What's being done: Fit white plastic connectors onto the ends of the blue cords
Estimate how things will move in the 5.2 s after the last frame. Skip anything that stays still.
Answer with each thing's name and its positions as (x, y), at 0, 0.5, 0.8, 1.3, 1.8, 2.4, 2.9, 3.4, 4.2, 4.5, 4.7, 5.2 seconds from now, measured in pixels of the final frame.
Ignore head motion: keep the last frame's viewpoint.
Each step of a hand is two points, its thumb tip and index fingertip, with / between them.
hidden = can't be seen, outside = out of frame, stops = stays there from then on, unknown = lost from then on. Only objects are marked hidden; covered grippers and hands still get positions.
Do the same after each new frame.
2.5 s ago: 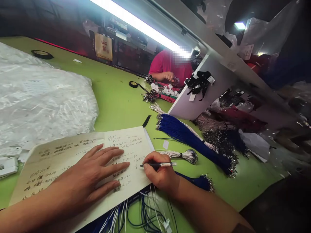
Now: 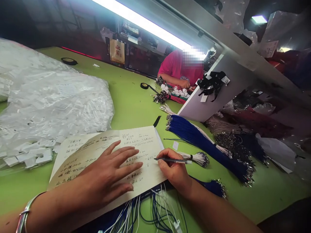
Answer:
black and white pen: (173, 161) (170, 165) (168, 165) stops
left hand: (129, 184)/(143, 167) (129, 216)/(148, 184) stops
right hand: (160, 161)/(158, 161) (158, 164)/(159, 167) (155, 165)/(156, 168) stops

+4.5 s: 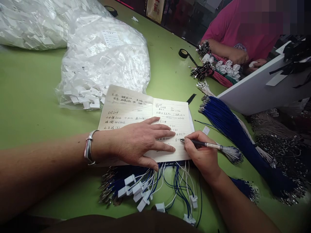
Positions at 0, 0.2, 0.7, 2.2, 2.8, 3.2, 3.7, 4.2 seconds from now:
black and white pen: (201, 144) (200, 145) (201, 145) (200, 144) (201, 144) (201, 143) (201, 143) (208, 143)

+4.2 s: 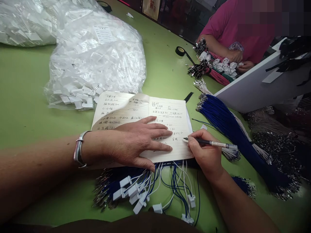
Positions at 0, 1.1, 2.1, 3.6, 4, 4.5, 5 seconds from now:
black and white pen: (206, 142) (200, 144) (202, 144) (203, 142) (203, 142) (221, 143) (195, 79)
left hand: (154, 170)/(173, 152) (155, 170)/(173, 151) (155, 171)/(173, 151) (170, 168)/(182, 146) (170, 169)/(183, 145) (170, 173)/(183, 146) (169, 173)/(182, 146)
right hand: (189, 138)/(189, 142) (185, 140)/(186, 144) (187, 139)/(187, 143) (189, 138)/(189, 142) (189, 138)/(189, 142) (198, 135)/(198, 140) (182, 78)/(184, 80)

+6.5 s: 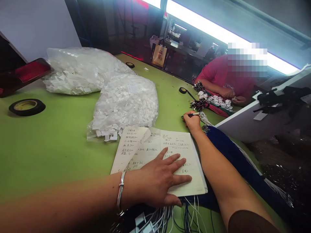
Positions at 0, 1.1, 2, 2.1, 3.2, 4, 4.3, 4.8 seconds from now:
black and white pen: (192, 115) (199, 108) (212, 176) stops
left hand: (184, 208)/(192, 179) (182, 206)/(192, 179) (180, 202)/(193, 179) stops
right hand: (184, 116)/(185, 116) (192, 109)/(192, 109) (196, 171)/(198, 175) stops

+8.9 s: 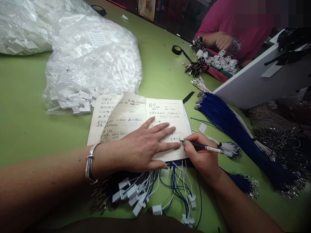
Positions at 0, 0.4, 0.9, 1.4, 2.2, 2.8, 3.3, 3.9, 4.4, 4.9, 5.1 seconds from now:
black and white pen: (201, 146) (201, 145) (201, 146) (204, 145) (203, 144) (202, 143) (204, 142) (204, 143) (205, 142) (204, 177) (204, 203)
right hand: (186, 141)/(187, 146) (188, 141)/(188, 145) (187, 140)/(187, 145) (189, 140)/(190, 144) (190, 139)/(190, 142) (188, 138)/(189, 143) (189, 138)/(190, 143) (189, 138)/(191, 141) (190, 137)/(192, 140) unknown

